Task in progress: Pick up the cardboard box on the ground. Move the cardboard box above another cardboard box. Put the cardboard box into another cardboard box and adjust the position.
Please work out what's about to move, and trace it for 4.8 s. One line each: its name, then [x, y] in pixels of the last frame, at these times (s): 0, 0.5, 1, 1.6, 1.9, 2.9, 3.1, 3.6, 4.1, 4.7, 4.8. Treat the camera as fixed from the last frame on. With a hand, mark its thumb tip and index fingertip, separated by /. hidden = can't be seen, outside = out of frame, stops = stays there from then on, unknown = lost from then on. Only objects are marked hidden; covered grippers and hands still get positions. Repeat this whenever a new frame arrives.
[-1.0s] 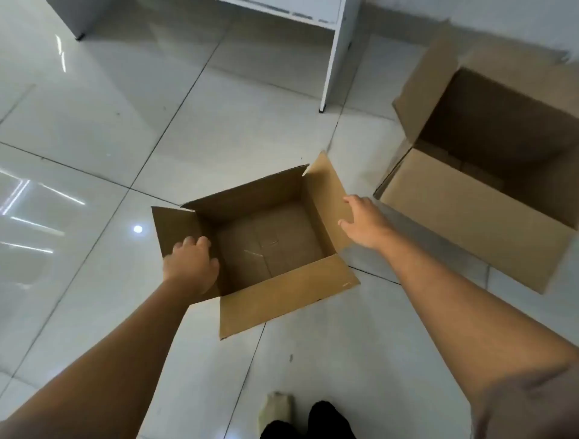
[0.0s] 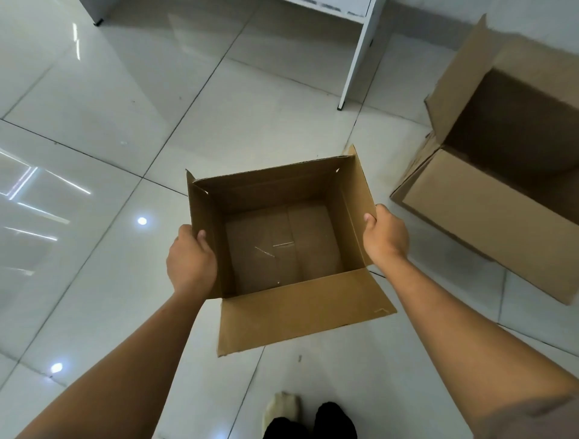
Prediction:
smaller open cardboard box: [282, 243] [368, 151] outside outside outside [544, 147] [550, 151] [537, 157] [525, 127] [498, 56] [495, 48]
larger open cardboard box: [507, 167] [507, 167] [507, 167] [507, 167] [507, 167] [507, 167] [507, 167] [449, 192] [449, 163] [434, 106] [434, 100]
left hand: [197, 231]/[193, 234] [110, 18]/[122, 80] outside outside outside [486, 92]/[485, 82] [501, 102]/[494, 95] [494, 182]/[472, 171] [485, 150]/[460, 142] [457, 84]/[440, 77] [455, 72]/[434, 68]
right hand: [372, 211]/[374, 217] outside outside outside outside outside outside [566, 215]/[569, 223] [552, 177]/[558, 187] [521, 97]/[530, 108] [515, 87]/[524, 97]

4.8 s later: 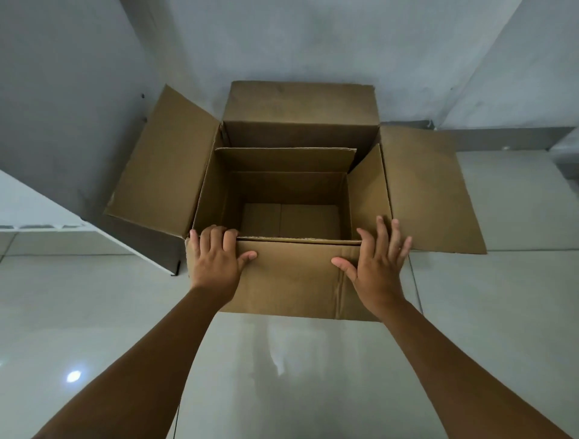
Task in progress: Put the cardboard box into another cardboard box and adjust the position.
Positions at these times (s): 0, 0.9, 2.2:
smaller open cardboard box: [291, 199] [266, 183] [224, 180]
larger open cardboard box: [297, 203] [250, 263] [207, 242]
left hand: [253, 248]/[232, 238] [193, 202]/[166, 193] [211, 217]/[196, 196]
right hand: [333, 250]/[359, 239] [313, 228]/[337, 218] [286, 191]/[312, 174]

